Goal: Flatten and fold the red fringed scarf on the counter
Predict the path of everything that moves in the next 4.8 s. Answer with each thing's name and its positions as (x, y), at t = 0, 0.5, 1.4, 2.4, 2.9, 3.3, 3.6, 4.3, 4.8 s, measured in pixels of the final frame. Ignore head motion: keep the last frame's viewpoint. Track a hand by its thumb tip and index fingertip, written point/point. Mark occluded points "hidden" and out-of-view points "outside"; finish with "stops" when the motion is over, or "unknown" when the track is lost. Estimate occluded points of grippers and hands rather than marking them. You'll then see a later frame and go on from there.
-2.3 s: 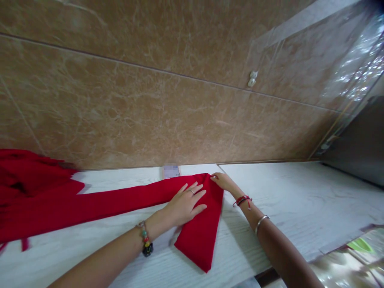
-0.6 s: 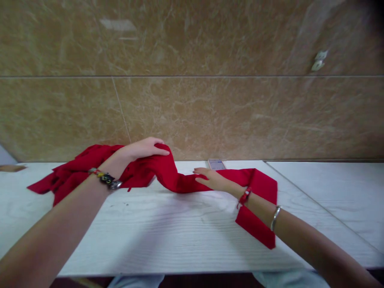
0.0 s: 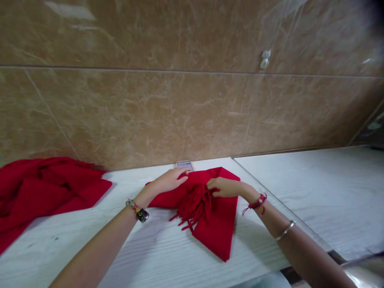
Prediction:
red fringed scarf: (201, 196) (199, 198) (203, 196) (205, 193) (205, 190) (210, 197) stops
left hand: (189, 179)/(193, 175) (192, 184)/(193, 184) (202, 176)/(203, 175) (202, 186)/(200, 188) (202, 181)/(200, 184) (200, 189)/(199, 189) (198, 192)/(200, 190) (198, 192)/(200, 189) (197, 191)/(199, 186)
right hand: (212, 195)/(211, 199) (218, 195)/(217, 198) (211, 179)/(209, 179) (224, 195)/(225, 198) (232, 188)/(230, 192) (258, 191)/(255, 184) (240, 205)/(237, 205) (237, 203)/(239, 202) (271, 207)/(254, 195)

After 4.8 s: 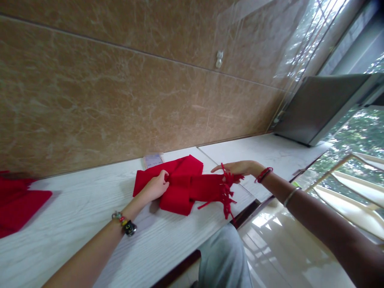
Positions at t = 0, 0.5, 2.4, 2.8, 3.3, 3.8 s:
left hand: (168, 182)/(169, 178) (168, 182)/(170, 178) (178, 187)/(176, 176) (181, 212)/(186, 192) (180, 195)/(179, 184) (177, 196)/(180, 183)
right hand: (225, 182)/(214, 176) (221, 189)/(214, 192) (195, 162)/(197, 162) (193, 155)/(192, 155) (194, 172)/(194, 167) (200, 176)/(194, 173)

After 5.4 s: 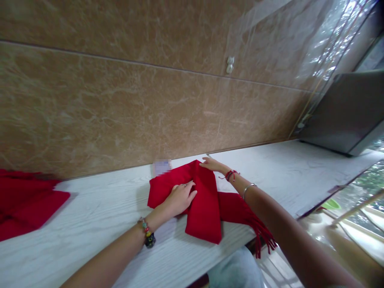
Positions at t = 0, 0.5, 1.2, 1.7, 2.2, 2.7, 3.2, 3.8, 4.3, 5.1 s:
red fringed scarf: (198, 196) (196, 191) (196, 194) (197, 195) (198, 194) (193, 192) (192, 192) (191, 192) (195, 189) (209, 171)
left hand: (196, 190)/(197, 185) (188, 188)/(193, 182) (171, 182)/(172, 172) (149, 173)/(151, 176) (186, 204)/(187, 192) (153, 178)/(146, 166) (153, 174)/(151, 163) (165, 189)/(160, 174) (173, 184)/(171, 172) (194, 169)/(187, 161)
right hand: (200, 165)/(200, 161) (198, 160)/(197, 159) (207, 188)/(203, 177) (220, 193)/(212, 185) (204, 177)/(199, 165) (199, 162)/(198, 161) (200, 162)/(199, 160) (201, 189)/(198, 175) (199, 175)/(200, 164) (209, 160)/(209, 153)

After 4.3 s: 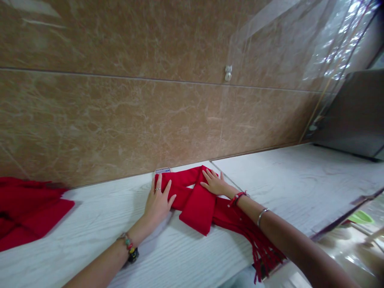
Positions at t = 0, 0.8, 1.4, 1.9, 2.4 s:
red fringed scarf: (197, 198) (212, 179) (216, 178) stops
left hand: (173, 194)/(171, 181) (196, 177)/(189, 168) (205, 176)/(196, 167) (218, 185)/(213, 175) (216, 187)/(217, 178)
right hand: (200, 183)/(202, 171) (212, 167)/(212, 160) (218, 166)/(219, 158) (217, 167)/(212, 163) (223, 178)/(221, 169)

